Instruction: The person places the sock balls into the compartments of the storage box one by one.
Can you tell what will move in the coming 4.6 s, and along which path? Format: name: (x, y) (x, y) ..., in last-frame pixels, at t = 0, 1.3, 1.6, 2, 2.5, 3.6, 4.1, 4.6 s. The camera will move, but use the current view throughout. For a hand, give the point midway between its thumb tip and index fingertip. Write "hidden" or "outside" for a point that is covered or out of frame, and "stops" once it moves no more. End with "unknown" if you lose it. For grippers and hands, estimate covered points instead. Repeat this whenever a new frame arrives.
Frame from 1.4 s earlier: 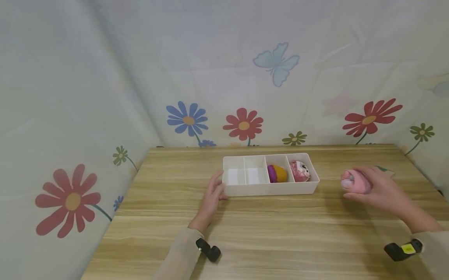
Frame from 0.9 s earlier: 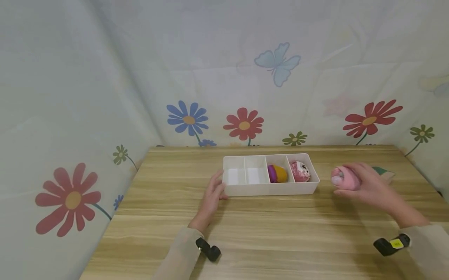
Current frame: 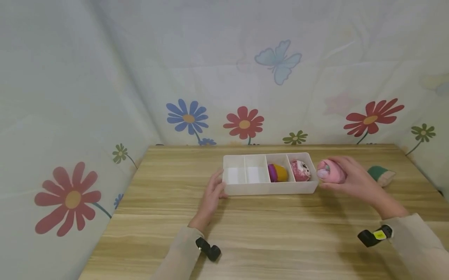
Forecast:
pink sock ball: (331, 172) (315, 167) (310, 167) (302, 165) (295, 165) (277, 162) (268, 163) (262, 163)
right hand: (317, 171) (302, 168) (297, 167) (289, 165) (283, 164) (266, 163) (258, 164) (252, 164)

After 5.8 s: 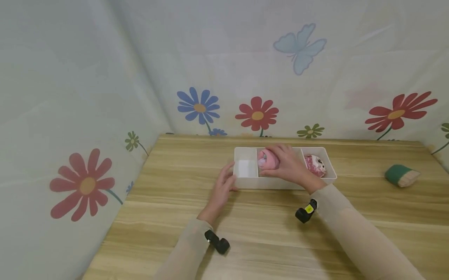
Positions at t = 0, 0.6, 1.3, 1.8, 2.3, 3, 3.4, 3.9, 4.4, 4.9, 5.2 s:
right hand: (258, 160) (256, 160) (257, 161) (259, 160) (269, 157) (283, 157) (294, 159) (305, 160) (317, 163) (330, 165) (337, 166)

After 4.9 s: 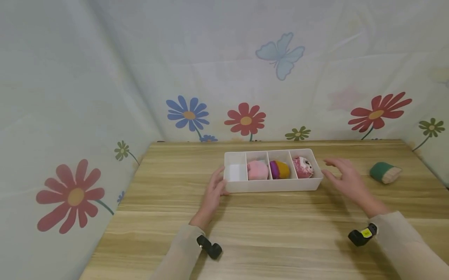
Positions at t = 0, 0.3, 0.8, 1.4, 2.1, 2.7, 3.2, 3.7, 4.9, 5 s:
right hand: (316, 165) (323, 166) (333, 168) (350, 168) (369, 167) (380, 163) (384, 166) (381, 167) (379, 169) (378, 169)

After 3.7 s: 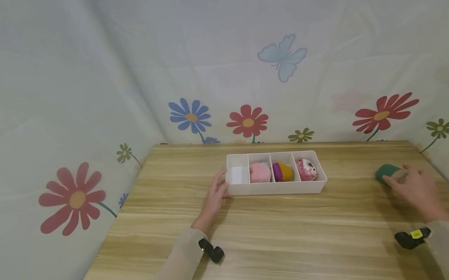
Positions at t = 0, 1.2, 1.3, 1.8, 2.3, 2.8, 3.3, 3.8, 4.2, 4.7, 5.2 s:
green and beige sock ball: (390, 175) (389, 173) (389, 173) (387, 172) (387, 171) (391, 171) (392, 170) (382, 170) (374, 166) (368, 164) (358, 161)
right hand: (387, 169) (385, 171) (384, 171) (383, 171) (381, 170) (383, 169) (383, 168) (373, 169) (365, 165) (358, 163) (350, 160)

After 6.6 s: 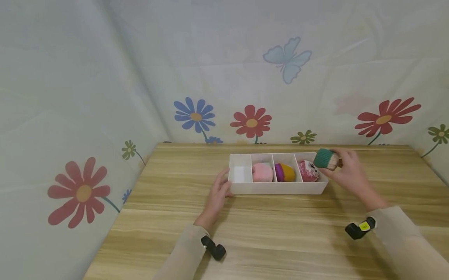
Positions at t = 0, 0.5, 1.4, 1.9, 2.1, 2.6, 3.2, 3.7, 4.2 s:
green and beige sock ball: (327, 159) (315, 160) (297, 161) (289, 162) (285, 162) (277, 162) (269, 162) (263, 162) (256, 163)
right hand: (319, 160) (307, 160) (290, 161) (282, 162) (279, 162) (271, 162) (263, 162) (256, 163) (249, 163)

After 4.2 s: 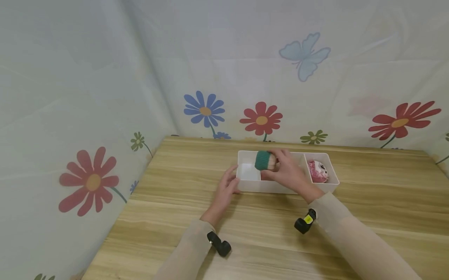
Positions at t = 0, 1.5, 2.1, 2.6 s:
green and beige sock ball: (266, 161) (247, 166) (246, 170) (246, 171)
right hand: (259, 161) (240, 166) (240, 170) (241, 169)

